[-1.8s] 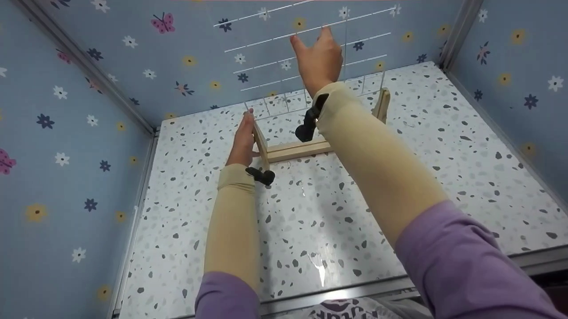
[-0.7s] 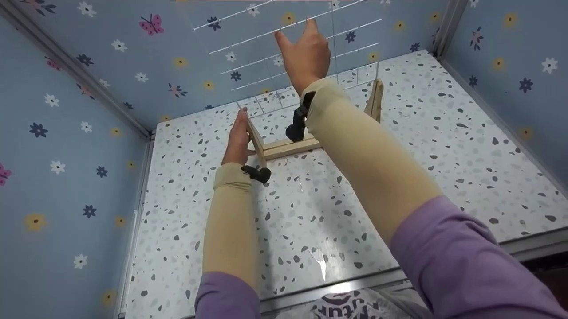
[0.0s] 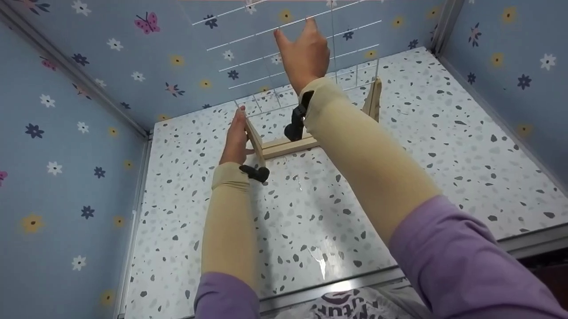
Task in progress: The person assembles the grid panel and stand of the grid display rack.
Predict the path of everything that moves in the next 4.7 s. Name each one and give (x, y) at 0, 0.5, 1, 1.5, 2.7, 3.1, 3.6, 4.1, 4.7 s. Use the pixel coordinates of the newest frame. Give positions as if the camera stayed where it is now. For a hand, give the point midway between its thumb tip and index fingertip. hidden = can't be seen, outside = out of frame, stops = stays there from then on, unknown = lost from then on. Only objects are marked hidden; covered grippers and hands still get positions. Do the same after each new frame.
clear grid panel with white lines: (295, 43) (296, 46) (296, 50) (295, 52) (299, 58) (301, 60) stops
right hand: (284, 22) (286, 30) (287, 38) (286, 42) (289, 52) (292, 52) (291, 54) (290, 56) (290, 60)

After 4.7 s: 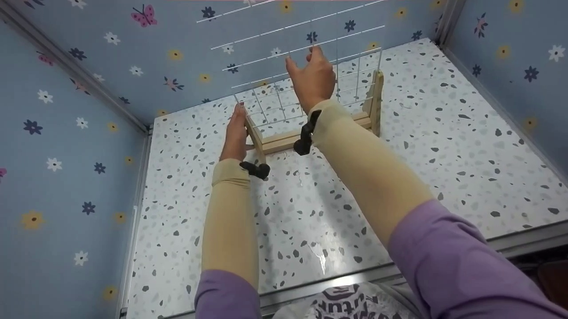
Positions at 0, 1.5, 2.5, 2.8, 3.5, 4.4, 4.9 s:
clear grid panel with white lines: (300, 58) (302, 63) (302, 69) (303, 70) (305, 79) stops
right hand: (289, 53) (291, 60) (293, 71) (293, 73) (295, 84) stops

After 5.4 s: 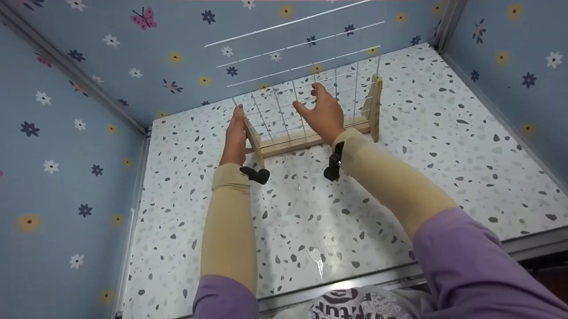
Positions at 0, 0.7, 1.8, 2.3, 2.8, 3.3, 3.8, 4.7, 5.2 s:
clear grid panel with white lines: (304, 83) (304, 83) (304, 83) (304, 83) (304, 83) (305, 81) (304, 79) (300, 70) (299, 67)
wooden rack stand: (313, 140) (314, 139) (314, 138) (315, 138) (315, 138) (315, 138) (314, 136) (310, 128) (310, 127)
right hand: (295, 91) (305, 98) (357, 74) (371, 73) (368, 82) (364, 86) (362, 81) (355, 74) (354, 72)

